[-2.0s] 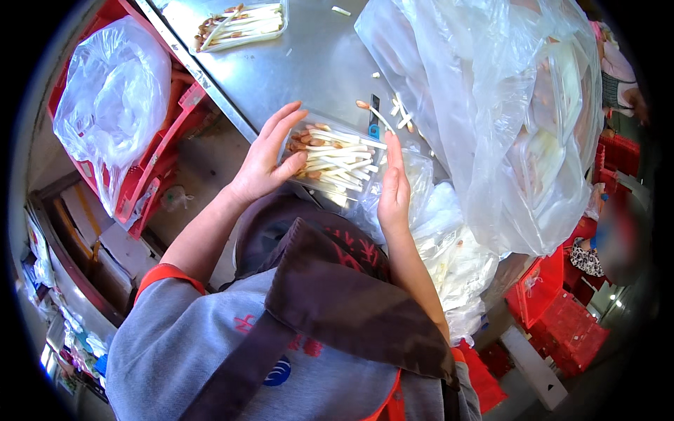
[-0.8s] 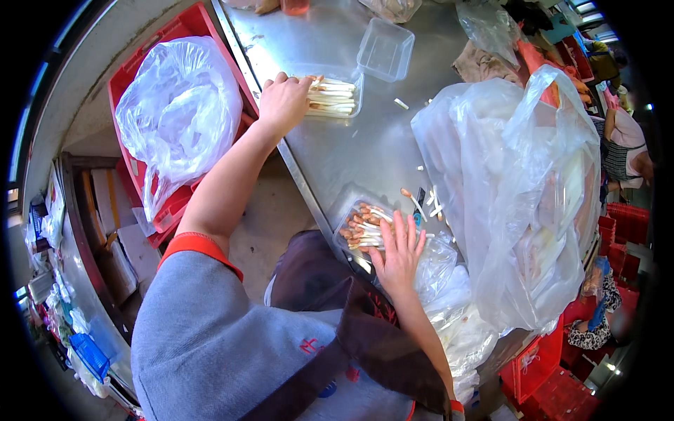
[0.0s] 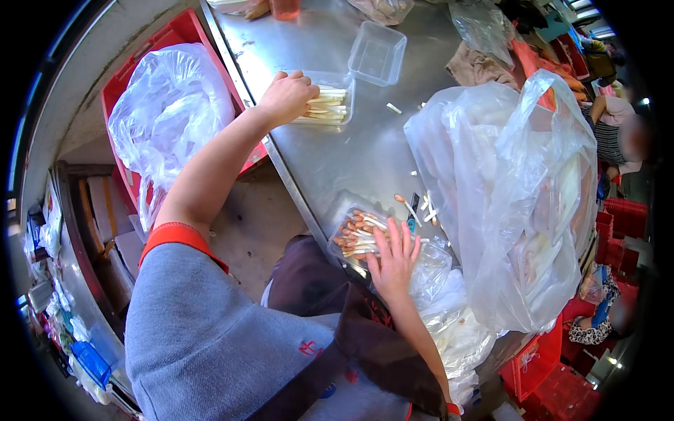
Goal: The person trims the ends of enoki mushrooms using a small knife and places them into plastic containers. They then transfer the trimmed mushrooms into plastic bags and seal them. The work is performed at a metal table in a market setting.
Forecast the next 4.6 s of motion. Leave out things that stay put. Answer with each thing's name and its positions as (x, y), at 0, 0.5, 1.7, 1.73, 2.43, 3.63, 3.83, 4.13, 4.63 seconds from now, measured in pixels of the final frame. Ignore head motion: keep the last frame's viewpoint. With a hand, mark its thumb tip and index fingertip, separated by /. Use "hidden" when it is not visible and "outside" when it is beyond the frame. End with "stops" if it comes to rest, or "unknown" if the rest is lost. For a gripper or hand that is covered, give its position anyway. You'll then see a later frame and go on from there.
small bunch of white mushrooms: (321, 97) (324, 92) (322, 98) (322, 97) (392, 230) (384, 226) (383, 227) (384, 235) (381, 237)
left hand: (306, 105)/(312, 97) (315, 93)/(317, 86) (317, 98)/(313, 92) (316, 102)/(313, 94) (370, 239)/(377, 227) (365, 224)/(378, 211) (370, 223)/(380, 209) (371, 233)/(384, 221) (371, 228)/(382, 220)
right hand: (370, 254)/(378, 230) (370, 254)/(377, 230) (370, 254)/(377, 231) (370, 254)/(377, 231) (432, 258)/(427, 235) (397, 247)/(399, 236) (404, 248)/(406, 238) (397, 253)/(405, 245) (388, 264)/(391, 263)

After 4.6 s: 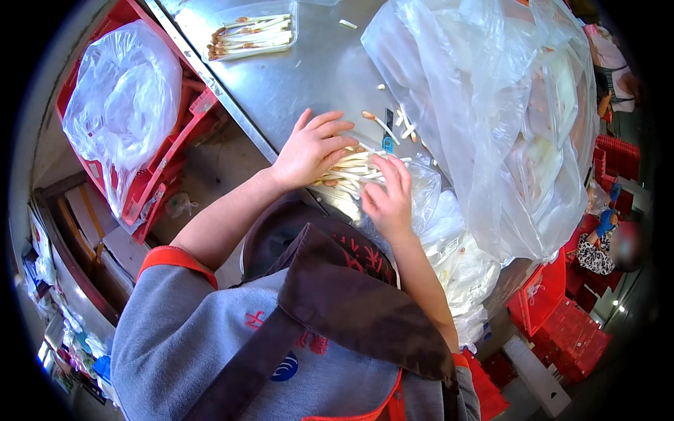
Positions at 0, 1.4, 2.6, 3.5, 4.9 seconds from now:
clear plastic tub of mushrooms: (345, 175) (345, 175) (440, 267) (544, 278) (585, 206)
left hand: (341, 152)/(353, 142) (310, 137)/(314, 109) (406, 213)/(422, 206) (416, 217)/(428, 210) (422, 237)/(435, 231)
right hand: (368, 191)/(371, 190) (398, 174)/(402, 158) (456, 291)/(459, 279) (532, 292)/(533, 289) (580, 211)/(576, 212)

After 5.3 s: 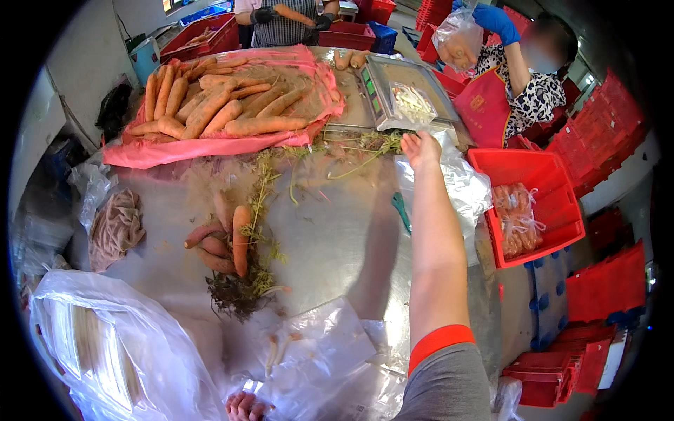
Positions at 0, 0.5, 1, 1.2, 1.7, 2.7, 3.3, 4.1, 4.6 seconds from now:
clear plastic tub of mushrooms: (413, 103) (413, 103) (416, 105) (418, 120) (392, 316) (162, 412) stops
left hand: (264, 413)/(261, 403) (271, 420)/(264, 406) outside/(267, 410) (266, 414)/(266, 409) (282, 408)/(289, 391) (144, 414)/(152, 408) (158, 414)/(141, 397) (159, 407)/(149, 392) (143, 420)/(138, 413)
right hand: (418, 131)/(421, 131) (435, 140)/(433, 144) (433, 109)/(432, 117) (440, 134)/(433, 137) (434, 340)/(422, 327) (185, 408)/(183, 399) (166, 413)/(150, 394) (304, 411)/(311, 399) outside

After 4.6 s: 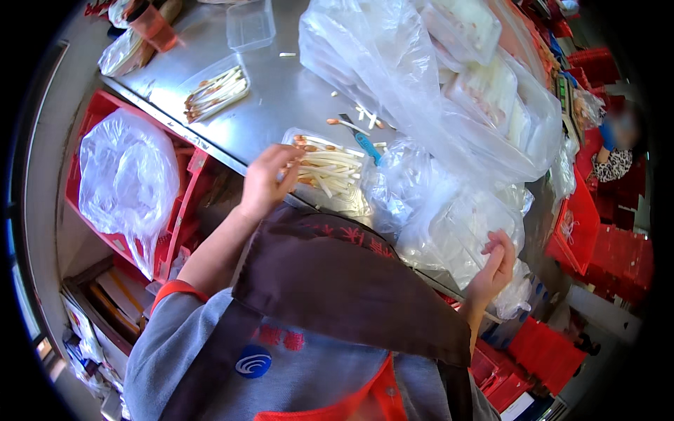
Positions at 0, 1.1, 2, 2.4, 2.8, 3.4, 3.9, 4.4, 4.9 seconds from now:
clear rectangular plastic lid: hidden (281, 150) (241, 145) (237, 144) (245, 143) (255, 142) (274, 155) (325, 161) (326, 163)
left hand: (298, 170)/(300, 157) (227, 148)/(227, 133) (197, 156)/(194, 143) (195, 155)/(192, 143) (201, 153)/(198, 140) (208, 151)/(207, 136) (224, 154)/(223, 137) (287, 142)/(288, 126) (287, 145)/(290, 130)
right hand: (498, 244)/(496, 230) (364, 179)/(360, 169) (341, 177)/(344, 169) (356, 174)/(359, 166) (352, 180)/(354, 170) (307, 183)/(306, 144) (353, 143)/(356, 116) (370, 157)/(371, 142) (371, 164)/(364, 142)

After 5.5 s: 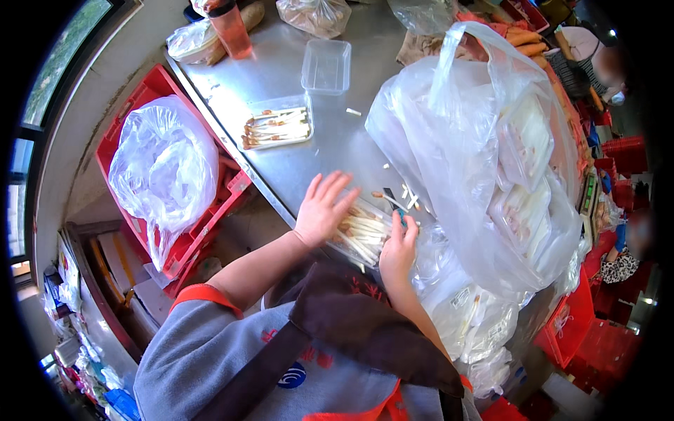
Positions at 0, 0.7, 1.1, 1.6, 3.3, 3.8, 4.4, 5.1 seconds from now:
clear plastic tub of mushrooms: (358, 230) (359, 233) (359, 238) (396, 286) (379, 292) (407, 287) (398, 290) (398, 290)
clear rectangular plastic lid: (358, 228) (359, 234) (364, 242) (406, 298) (380, 294) (408, 288) (399, 288) (399, 288)
small clear plastic bag: (431, 258) (431, 258) (431, 258) (431, 258) (388, 248) (392, 269) (381, 265) (405, 286)
left hand: (344, 210)/(353, 188) (355, 235)/(363, 205) (317, 199)/(329, 194) (344, 251)/(352, 234) (346, 253)/(351, 253) (323, 241)/(332, 233) (324, 250)/(329, 245) (385, 276)/(383, 267)
right hand: (391, 231)/(403, 216) (365, 237)/(379, 211) (380, 228)/(398, 207) (417, 281)/(416, 261) (398, 261)/(388, 251) (423, 281)/(412, 261) (394, 298)/(395, 289) (458, 318)/(465, 306)

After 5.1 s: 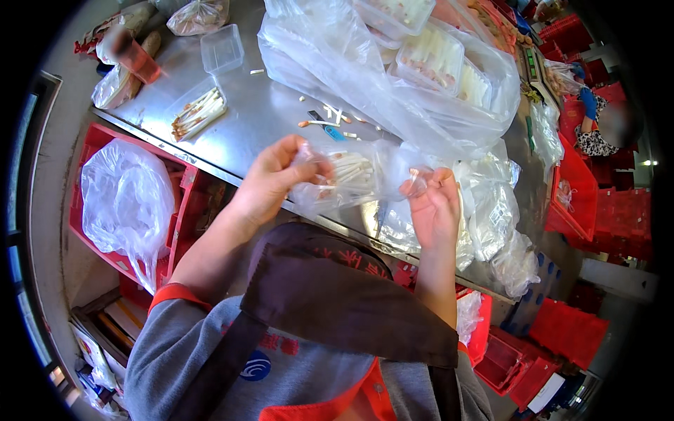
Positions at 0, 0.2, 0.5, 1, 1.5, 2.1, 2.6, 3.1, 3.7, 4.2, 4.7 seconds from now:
clear plastic tub of mushrooms: (342, 175) (342, 175) (342, 175) (342, 175) (351, 177) (349, 182) (369, 203) (484, 251) (517, 265) stops
clear rectangular plastic lid: (342, 173) (342, 173) (342, 173) (342, 173) (351, 175) (349, 180) (370, 201) (485, 250) (517, 263) stops
small clear plastic bag: (353, 179) (339, 184) (337, 184) (344, 187) (348, 181) (341, 182) (357, 201) (479, 249) (518, 262) stops
large translucent plastic bag: (395, 68) (395, 68) (395, 68) (395, 68) (395, 68) (395, 68) (395, 68) (395, 68) (395, 68) (400, 47) (394, 52)
lidded plastic box of mushrooms: (430, 57) (430, 57) (430, 57) (430, 57) (430, 57) (430, 57) (430, 57) (430, 57) (430, 57) (430, 57) (439, 111)
left hand: (318, 169)/(314, 163) (362, 206)/(363, 198) (350, 213)/(356, 210) (325, 188)/(336, 186) (320, 174)/(330, 178) (318, 184)/(321, 182) (338, 206)/(326, 215) (448, 234)/(452, 222) (431, 244)/(433, 242) (386, 127)/(390, 113) (380, 129)/(381, 114)
right hand: (428, 190)/(430, 176) (380, 204)/(380, 169) (377, 206)/(378, 172) (378, 199)/(374, 186) (393, 190)/(391, 190) (361, 188)/(369, 189) (362, 190)/(361, 174) (491, 275)/(493, 264) (490, 283)/(483, 286) (484, 141)/(480, 139) (458, 130)/(456, 133)

